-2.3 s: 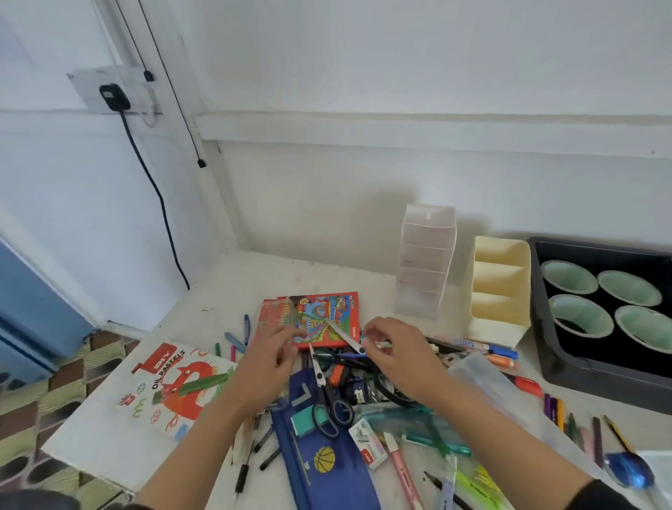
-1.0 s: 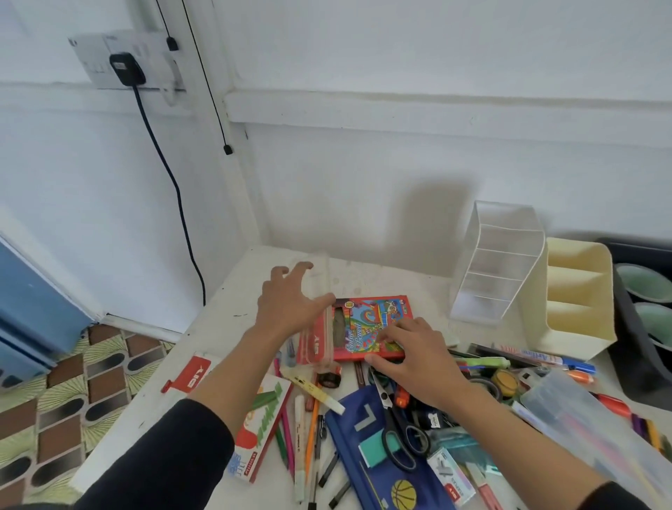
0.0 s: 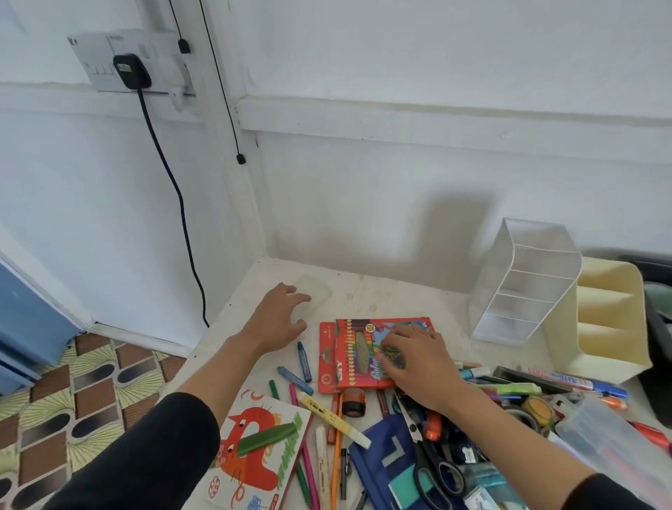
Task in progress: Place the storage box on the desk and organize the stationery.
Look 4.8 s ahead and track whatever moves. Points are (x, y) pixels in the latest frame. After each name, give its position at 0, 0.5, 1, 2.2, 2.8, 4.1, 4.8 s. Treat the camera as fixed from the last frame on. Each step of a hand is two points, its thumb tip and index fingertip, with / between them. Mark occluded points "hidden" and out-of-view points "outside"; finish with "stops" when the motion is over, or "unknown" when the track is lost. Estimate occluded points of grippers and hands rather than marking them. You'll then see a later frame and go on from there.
clear plastic lid: (289, 313) (272, 325) stops
red colored pencil box: (376, 353) (388, 349) (396, 331) (372, 270) (383, 297) stops
pink and white highlighter: hidden hidden hidden (415, 366) (415, 366) (422, 298) (540, 261)
blue and white highlighter: hidden hidden hidden (434, 375) (434, 375) (471, 352) (622, 280)
left hand: (306, 321)/(311, 297) (368, 330)/(367, 306) (358, 309)/(344, 277) (361, 295)/(358, 285) (380, 327)/(376, 330) (428, 289)/(426, 293) (545, 267)/(548, 262)
right hand: (378, 351)/(380, 347) (421, 358)/(425, 335) (448, 350)/(452, 327) (437, 348)/(434, 339) (446, 367)/(437, 361) (463, 355)/(463, 350) (622, 280)/(650, 256)

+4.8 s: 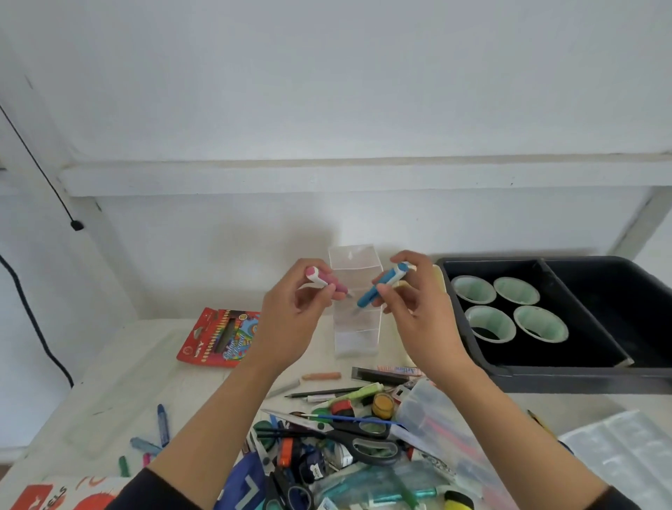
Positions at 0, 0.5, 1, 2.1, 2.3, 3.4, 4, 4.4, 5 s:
pink and white highlighter: (328, 281) (341, 295) (343, 287) stops
blue and white highlighter: (382, 285) (367, 284) (358, 288) (349, 286) stops
pair of black paintbrushes: hidden hidden hidden hidden hidden hidden hidden (321, 434) (301, 427)
large black scissors: (341, 436) (341, 436) (341, 436) (341, 436) (341, 436) (337, 421) (337, 407) hidden hidden
left hand: (330, 286)/(331, 281) (345, 295)/(350, 287) (344, 289)/(345, 269) (339, 285)/(341, 284) (340, 285)/(340, 285) (308, 418)/(312, 401) (297, 418)/(305, 405) (294, 421)/(300, 411) (282, 428)/(292, 417)
right hand: (381, 285)/(389, 264) (367, 289)/(366, 278) (354, 291)/(355, 281) (352, 286)/(342, 280) (352, 284)/(346, 283) (333, 431)/(329, 402) (341, 398)/(338, 383) (322, 436)/(319, 427) (318, 430)/(322, 429)

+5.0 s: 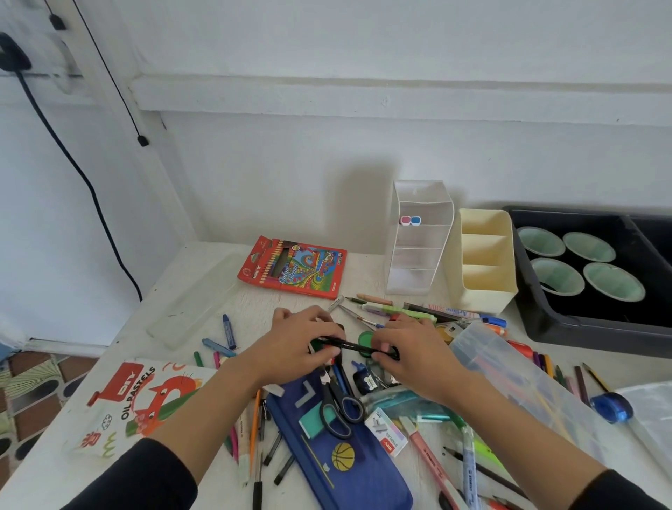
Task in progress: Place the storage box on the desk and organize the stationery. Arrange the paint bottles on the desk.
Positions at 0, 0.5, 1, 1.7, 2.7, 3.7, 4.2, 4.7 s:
pair of black paintbrushes: (357, 347) (347, 313) (407, 306) (528, 213) (504, 215) (523, 224) stops
blue-capped white marker: (477, 317) (477, 317) (477, 317) (477, 317) (477, 317) (479, 316) (479, 317) (490, 292)
red-capped marker: (518, 349) (518, 349) (518, 349) (518, 349) (518, 349) hidden hidden (531, 352)
left hand: (340, 345)/(348, 338) (342, 307)/(349, 292) (384, 297)/(382, 302) (526, 231)/(529, 228) (504, 223)/(500, 233) (464, 310)/(462, 316) (463, 317)/(476, 317) (477, 297)/(489, 288)
right hand: (372, 351)/(375, 352) (374, 334)/(373, 332) (437, 311)/(434, 303) (550, 199)/(552, 198) (517, 219)/(518, 227) (518, 336)/(509, 335) (523, 351)/(543, 375) (522, 351)/(522, 360)

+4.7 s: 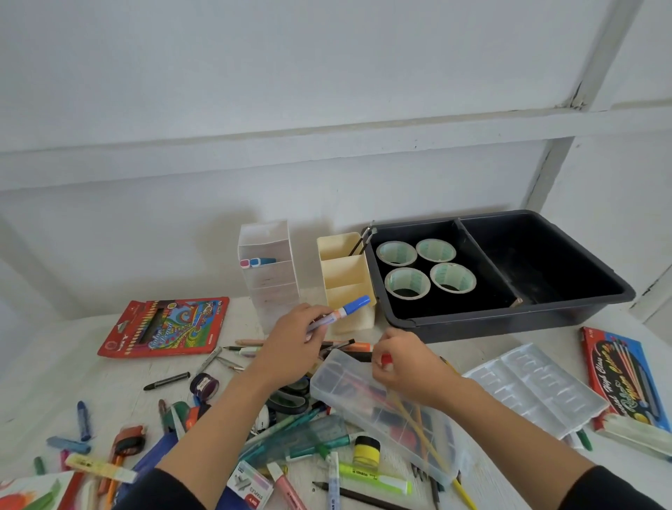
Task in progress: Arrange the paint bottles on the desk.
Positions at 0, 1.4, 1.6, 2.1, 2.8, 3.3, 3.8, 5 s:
blue-capped white marker: (338, 313) (356, 275) stops
red-capped marker: (386, 360) (373, 268) (370, 267) (362, 276) stops
clear plastic storage box: (383, 415) (383, 415) (383, 415) (383, 415) (383, 415) (372, 406) (337, 379) (308, 499)
blue basketball pencil pouch: (158, 454) (158, 454) (158, 454) (158, 454) (158, 454) (158, 454) (158, 454) outside
left hand: (325, 321)/(337, 310) (352, 277)/(355, 275) (343, 283)/(348, 276) (351, 280)/(348, 278) (342, 305)/(346, 307) (364, 399)/(369, 367) (316, 411)/(319, 354) outside/(207, 495)
right hand: (376, 361)/(379, 369) (368, 272)/(368, 267) (367, 271)/(363, 262) (365, 263)/(364, 265) (370, 292)/(369, 295) (385, 457)/(383, 388) (364, 427)/(356, 373) (319, 463)/(318, 458)

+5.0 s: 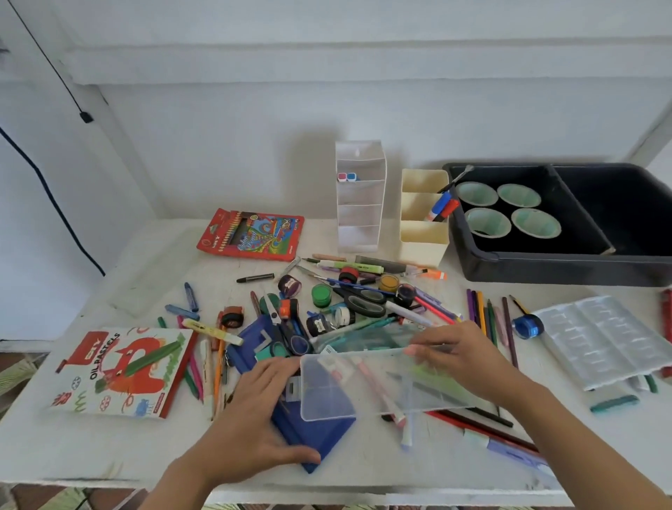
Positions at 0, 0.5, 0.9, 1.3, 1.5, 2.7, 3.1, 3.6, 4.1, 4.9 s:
clear plastic storage box: (383, 383) (370, 363) (330, 381) (289, 415) (319, 413) stops
blue basketball pencil pouch: (294, 394) (284, 337) (291, 331) stops
purple paint bottle: (289, 285) (289, 285) (289, 285) (289, 285) (289, 285) (289, 285) (289, 285) (289, 285) (295, 274) (261, 284)
yellow paint bottle: (440, 354) (440, 354) (440, 354) (440, 354) (440, 354) (440, 354) (435, 351) (431, 342) (384, 307) (335, 329)
left hand: (323, 455)/(310, 359) (312, 364)/(307, 340) (259, 330)/(274, 323) (237, 476)/(267, 375) (239, 470)/(271, 385) (313, 438)/(318, 356) (317, 444)/(330, 363) (327, 340)/(333, 314) (283, 276)/(311, 261) (272, 297)/(274, 271)
right hand: (409, 350)/(402, 349) (401, 339)/(392, 331) (362, 346)/(355, 339) (302, 376)/(317, 389) (335, 375)/(331, 382) (394, 354)/(379, 340) (417, 344)/(411, 331) (424, 344)/(425, 335) (375, 308)/(370, 297) (325, 344)/(323, 322)

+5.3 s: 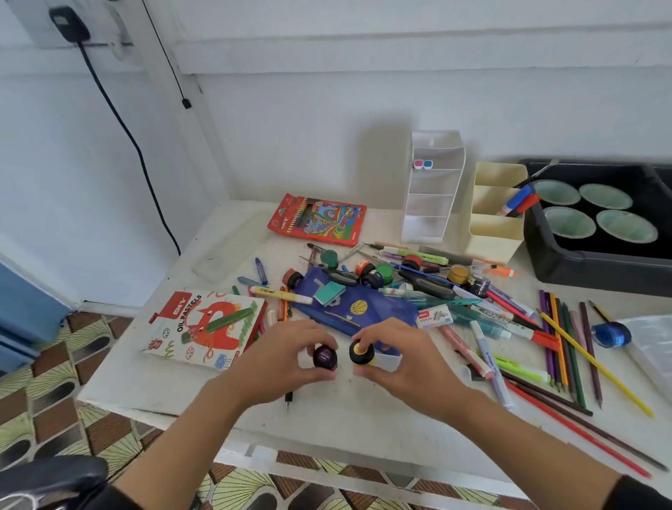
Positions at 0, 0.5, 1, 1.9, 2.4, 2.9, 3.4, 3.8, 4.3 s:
yellow paint bottle: (361, 352) (348, 360) stops
brown paint bottle: (293, 279) (293, 279) (293, 279) (295, 276) (302, 269) (367, 332) (374, 366) (377, 370) (374, 364)
orange paint bottle: (364, 269) (364, 269) (364, 269) (361, 265) (356, 256) (400, 327) (401, 371) stops
left hand: (338, 374)/(339, 351) (331, 371)/(334, 349) (322, 364)/(336, 342) (299, 278)/(305, 269) (302, 265)/(317, 262) (378, 350)/(382, 323) (386, 382)/(386, 353) (380, 383)/(388, 354) (377, 375)/(383, 354)
right hand: (354, 372)/(359, 348) (347, 380)/(348, 359) (343, 365)/(352, 361) (357, 264)/(359, 258) (353, 253)/(357, 250) (389, 334)/(396, 314) (396, 386)/(386, 367) (404, 391)/(393, 369) (397, 387)/(393, 370)

